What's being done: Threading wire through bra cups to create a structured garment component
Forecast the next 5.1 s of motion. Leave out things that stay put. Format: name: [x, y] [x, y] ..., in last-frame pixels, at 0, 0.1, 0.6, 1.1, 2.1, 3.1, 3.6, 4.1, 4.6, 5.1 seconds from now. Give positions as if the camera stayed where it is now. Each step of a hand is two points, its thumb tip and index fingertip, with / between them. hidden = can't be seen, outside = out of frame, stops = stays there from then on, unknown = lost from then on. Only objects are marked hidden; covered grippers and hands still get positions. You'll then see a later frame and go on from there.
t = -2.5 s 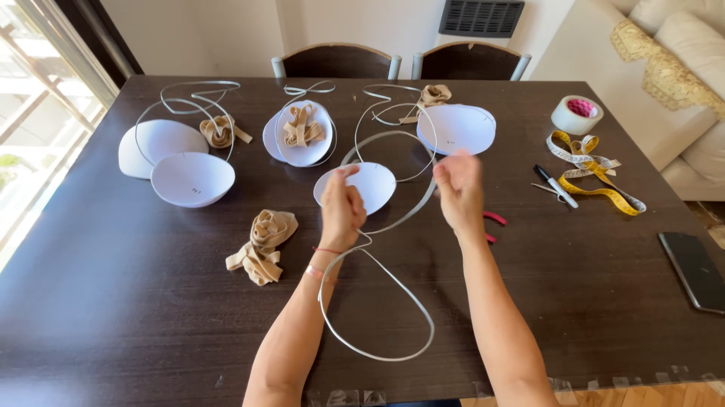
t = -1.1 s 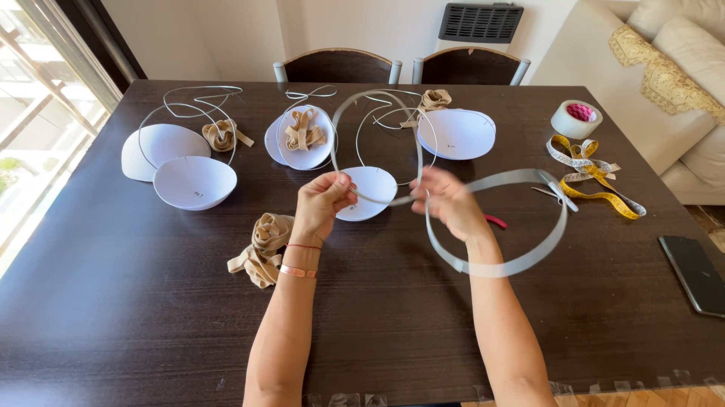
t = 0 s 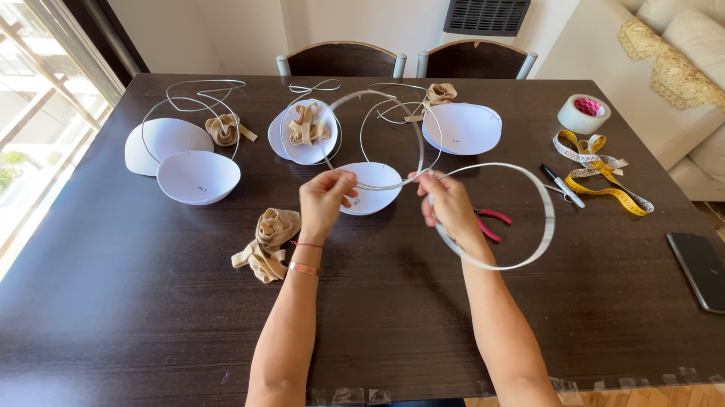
silver double-loop wire frame: [419, 181] [425, 179] [433, 177] [421, 197] [428, 194] [426, 196] [426, 196] [424, 196] [424, 195] [420, 199]
white foam bra cup: [366, 188] [366, 188] [372, 198] [378, 202] [374, 175] [372, 178] [372, 177] [371, 179] [371, 177] [366, 182]
left hand: [356, 172]/[352, 180] [368, 180]/[360, 181] [349, 204]/[320, 191] [359, 213]/[351, 204] [329, 184]/[360, 182] [320, 179]/[355, 174] [320, 177]/[355, 175] [319, 174]/[354, 175] [319, 174]/[354, 175] [311, 177]/[346, 173]
right hand: [425, 172]/[412, 176] [431, 170]/[417, 176] [437, 171]/[429, 174] [411, 188]/[407, 199] [421, 192]/[423, 188] [420, 192]/[422, 197] [417, 194]/[420, 198] [416, 195]/[421, 199] [415, 194]/[418, 189] [412, 198]/[411, 200]

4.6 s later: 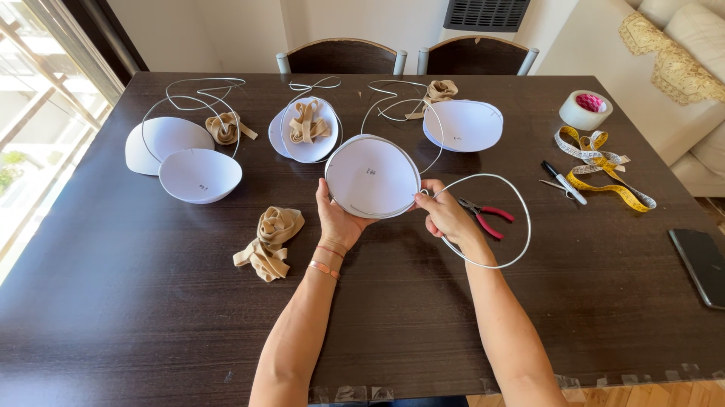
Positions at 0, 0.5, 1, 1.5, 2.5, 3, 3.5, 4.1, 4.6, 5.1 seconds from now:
left hand: [319, 174]/[354, 174] [311, 177]/[346, 173] [314, 176]/[350, 172] [337, 178]/[346, 176] [323, 179]/[349, 169] [322, 180]/[349, 170] [314, 178]/[348, 169] [304, 175]/[347, 168] stops
right hand: [416, 193]/[419, 187] [412, 197]/[411, 198] [413, 199]/[412, 201] [415, 194]/[413, 196] [414, 196]/[416, 194] [410, 198]/[416, 200] [411, 194]/[415, 199] [408, 196]/[409, 197] stops

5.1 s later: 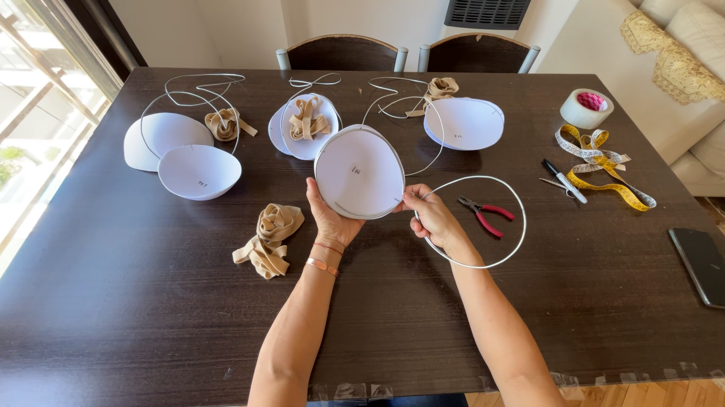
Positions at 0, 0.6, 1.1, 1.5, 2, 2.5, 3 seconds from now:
silver double-loop wire frame: [415, 198] [424, 195] [407, 207] [370, 216] [386, 261] [412, 300] [397, 285]
white foam bra cup: [359, 173] [345, 171] [345, 180] stops
small piece of clear tape: hidden hidden hidden hidden [563, 376] [563, 376] [535, 377]
left hand: [305, 173]/[345, 167] [333, 167]/[299, 149] [420, 221]/[401, 212] [387, 220]/[379, 223] [408, 261]/[396, 267] [433, 303]/[426, 307] [421, 282]/[406, 298]
right hand: [404, 192]/[404, 192] [422, 188]/[421, 188] [403, 208]/[403, 212] [464, 185]/[460, 180] [487, 383]/[477, 382] [532, 373]/[531, 370] [537, 367]/[549, 364]

